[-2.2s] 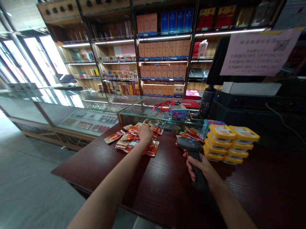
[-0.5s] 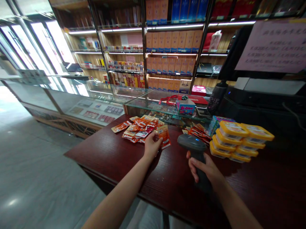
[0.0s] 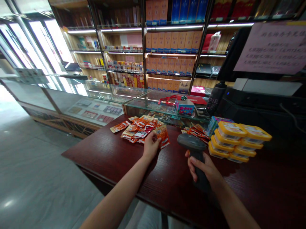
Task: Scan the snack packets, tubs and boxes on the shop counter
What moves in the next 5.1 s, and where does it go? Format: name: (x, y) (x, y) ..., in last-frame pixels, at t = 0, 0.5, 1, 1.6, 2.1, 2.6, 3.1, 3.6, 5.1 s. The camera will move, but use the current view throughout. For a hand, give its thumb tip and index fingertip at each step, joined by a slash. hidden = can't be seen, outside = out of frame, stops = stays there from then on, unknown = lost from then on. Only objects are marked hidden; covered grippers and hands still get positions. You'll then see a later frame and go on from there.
dark handheld barcode scanner: (196, 155) (208, 149) (207, 148) (204, 151) (203, 152) (203, 151) (202, 152) (196, 155) (212, 150)
orange snack packet: (163, 136) (173, 131) (178, 132) (186, 134) stops
red and white snack packet: (141, 134) (141, 134) (141, 134) (141, 134) (141, 134) (150, 134) (151, 134) (159, 133) (167, 136)
left hand: (161, 138)/(160, 137) (170, 129)/(168, 130) unknown
right hand: (190, 157)/(187, 156) (203, 147)/(200, 146) (203, 146)/(200, 148) (198, 149)/(195, 148) (197, 149)/(195, 149) (197, 150)/(194, 149) (196, 151)/(193, 150) (191, 156)/(187, 156) (210, 145)/(203, 145)

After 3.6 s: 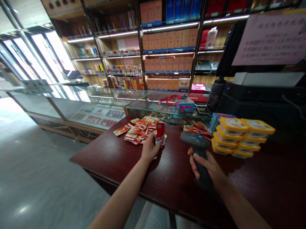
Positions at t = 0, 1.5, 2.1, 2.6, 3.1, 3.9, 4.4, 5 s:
dark handheld barcode scanner: (198, 153) (214, 146) (213, 145) (210, 147) (208, 148) (197, 151) (198, 152) (209, 146)
red and white snack packet: (160, 134) (167, 136) (186, 128) stops
orange snack packet: hidden hidden hidden hidden hidden (169, 135) (168, 135) (180, 132)
left hand: (162, 141)/(158, 140) (167, 139)/(163, 138) (183, 130)/(185, 132) (176, 136)/(174, 131) (143, 126)/(141, 125) (171, 140)/(168, 140) (170, 141)/(167, 140) (178, 132)/(175, 135)
right hand: (193, 154)/(189, 154) (212, 141)/(204, 143) (210, 141)/(204, 143) (207, 144)/(202, 145) (204, 145)/(199, 146) (191, 151)/(189, 151) (192, 151)/(191, 153) (203, 144)/(200, 144)

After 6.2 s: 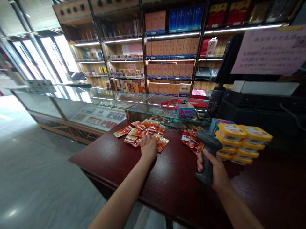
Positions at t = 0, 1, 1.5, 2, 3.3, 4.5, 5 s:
dark handheld barcode scanner: (208, 153) (199, 156) (194, 159) (183, 163) (188, 176) (184, 166) (182, 168)
orange snack packet: (162, 144) (161, 139) (159, 139) (158, 139) (199, 146) stops
left hand: (158, 142)/(156, 142) (164, 146)/(155, 137) (163, 143)/(155, 138) (160, 139)/(155, 134) (185, 140)/(187, 138) (162, 145)/(160, 142) (162, 146)/(160, 143)
right hand: (203, 150)/(200, 150) (193, 156)/(189, 153) (187, 162)/(186, 161) (177, 170)/(178, 167) (195, 186)/(193, 172) (180, 174)/(181, 169) (171, 170)/(175, 170)

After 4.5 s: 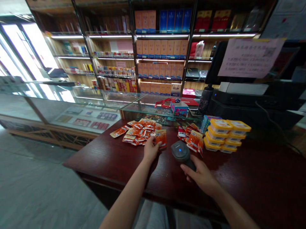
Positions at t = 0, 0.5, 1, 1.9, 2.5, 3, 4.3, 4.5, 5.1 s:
dark handheld barcode scanner: (184, 158) (183, 159) (182, 156) (177, 156) (177, 158) (176, 157) (176, 151) (174, 152) (170, 158)
orange snack packet: (161, 138) (160, 138) (159, 138) (186, 126) (193, 135) stops
orange snack packet: hidden hidden hidden hidden hidden hidden (156, 135) (156, 135) (164, 127)
left hand: (161, 142)/(159, 140) (161, 143)/(159, 141) (161, 142)/(158, 140) (185, 125)/(184, 127) (156, 126)/(157, 125) (152, 127)/(145, 122) (158, 142)/(157, 140) (159, 141)/(157, 139) (167, 131)/(164, 133)
right hand: (182, 165)/(181, 161) (174, 161)/(177, 162) (176, 162)/(178, 160) (181, 164)/(182, 154) (182, 164)/(181, 157) (183, 164)/(180, 155) (169, 157)/(172, 159) (170, 160)/(172, 155) (174, 164)/(174, 155)

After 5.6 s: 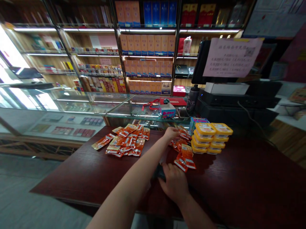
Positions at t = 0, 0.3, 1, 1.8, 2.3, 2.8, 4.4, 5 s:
dark handheld barcode scanner: (161, 172) (158, 171) (158, 172) (160, 165) (156, 164) (152, 163) (156, 171) (155, 172)
orange snack packet: (183, 134) (180, 143) stops
orange snack packet: hidden hidden hidden (137, 145) (136, 145) (137, 145) (169, 137) (169, 137)
left hand: (182, 134)/(180, 133) (169, 135)/(170, 134) (126, 136)/(123, 132) (141, 151)/(138, 146) (141, 151)/(138, 145) (141, 151)/(138, 145) (158, 133)/(158, 132) (128, 137)/(120, 134)

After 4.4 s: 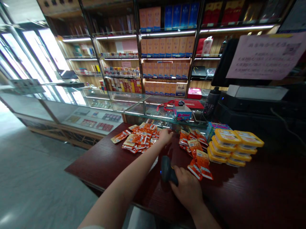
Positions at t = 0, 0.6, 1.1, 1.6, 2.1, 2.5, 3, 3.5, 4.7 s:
dark handheld barcode scanner: (168, 171) (168, 172) (168, 172) (170, 170) (172, 166) (170, 168) (168, 171) stops
orange snack packet: hidden hidden (134, 121) (149, 135) (149, 139) (148, 138) (149, 136) (179, 138) (183, 138)
left hand: (173, 133)/(172, 132) (143, 134)/(136, 131) (133, 123)/(132, 123) (149, 138)/(146, 140) (149, 142)/(146, 144) (148, 143)/(146, 144) (150, 141)/(147, 142) (180, 134)/(177, 135) (143, 141)/(132, 135)
right hand: (174, 180)/(173, 169) (174, 180)/(172, 169) (174, 180)/(172, 169) (174, 178)/(173, 168) (166, 175)/(168, 169) unknown

